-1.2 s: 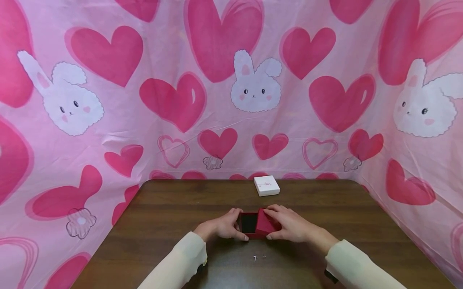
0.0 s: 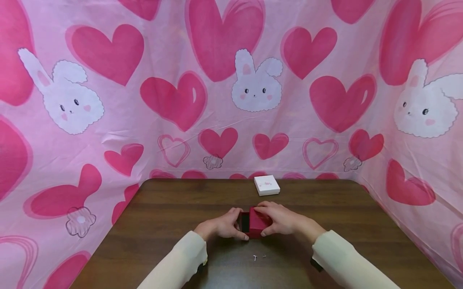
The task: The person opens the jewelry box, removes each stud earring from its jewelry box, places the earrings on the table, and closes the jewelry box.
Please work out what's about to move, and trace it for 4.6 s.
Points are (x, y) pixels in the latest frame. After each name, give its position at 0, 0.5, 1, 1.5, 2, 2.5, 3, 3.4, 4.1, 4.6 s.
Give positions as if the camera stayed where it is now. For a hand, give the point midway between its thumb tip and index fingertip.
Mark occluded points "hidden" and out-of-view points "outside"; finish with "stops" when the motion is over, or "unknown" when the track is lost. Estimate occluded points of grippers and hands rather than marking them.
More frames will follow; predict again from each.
red jewelry box base: (247, 227) (247, 231) (249, 236) stops
right hand: (257, 224) (253, 223) (250, 224) (249, 224) (248, 226) (248, 228) (248, 229) (248, 229) (248, 228) (254, 223)

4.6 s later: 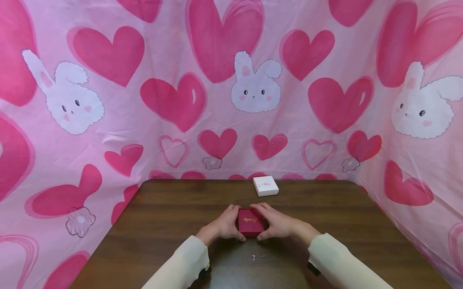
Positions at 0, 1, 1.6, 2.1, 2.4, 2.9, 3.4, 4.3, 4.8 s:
red jewelry box lid with gold lettering: (250, 221) (258, 216) (271, 207) (290, 200) (298, 199) (305, 201) (307, 202) (312, 204) (312, 204)
red jewelry box base: (250, 235) (257, 230) (270, 222) (287, 212) (295, 209) (302, 210) (303, 211) hidden hidden
left hand: (245, 227) (251, 220) (257, 218) (254, 214) (260, 202) (262, 186) (263, 186) (265, 189) (263, 194)
right hand: (253, 223) (261, 220) (274, 212) (295, 205) (303, 205) (312, 208) (312, 208) (291, 210) (278, 210)

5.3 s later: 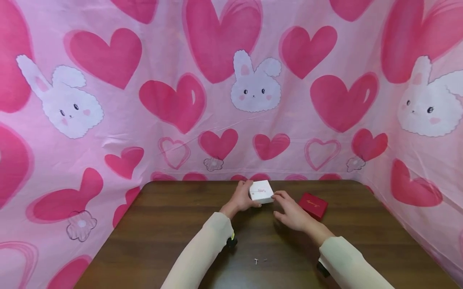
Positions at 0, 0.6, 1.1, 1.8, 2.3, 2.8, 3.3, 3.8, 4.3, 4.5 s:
white jewelry box lid: (261, 190) (258, 199) (255, 207) (255, 212) (253, 217) stops
white jewelry box base with black insert: (263, 201) (259, 210) (255, 219) (255, 225) (252, 228) stops
left hand: (258, 196) (254, 202) (251, 211) (252, 217) (249, 221) (246, 220) (245, 220) (245, 220) (246, 225) (246, 225)
right hand: (273, 207) (267, 208) (260, 213) (257, 217) (254, 221) stops

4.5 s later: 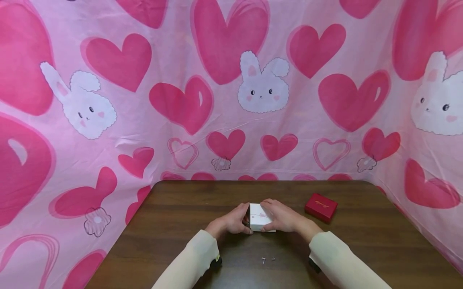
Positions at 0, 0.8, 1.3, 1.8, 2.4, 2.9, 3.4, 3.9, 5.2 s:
white jewelry box lid: (260, 216) (260, 214) (261, 211) (262, 211) (267, 213) (266, 212) (267, 212) (272, 212) (279, 211)
white jewelry box base with black insert: (259, 229) (260, 229) (261, 227) (262, 227) (259, 225) (259, 224) (259, 224) (259, 220) (261, 219)
right hand: (261, 219) (260, 218) (260, 216) (259, 218) (264, 218) (265, 218) (266, 218) (271, 218) (278, 217)

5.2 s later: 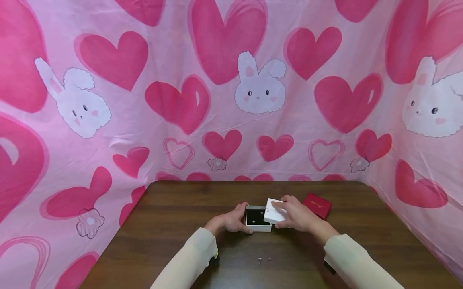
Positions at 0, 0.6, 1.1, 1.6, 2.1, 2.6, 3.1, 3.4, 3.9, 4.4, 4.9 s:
white jewelry box lid: (275, 211) (273, 211) (277, 213) (279, 215) (283, 218) (286, 218) (287, 216) (286, 214) (286, 215) (285, 215) (290, 210)
right hand: (274, 217) (277, 217) (280, 217) (283, 220) (286, 222) (289, 223) (289, 222) (289, 221) (289, 222) (287, 218) (281, 219)

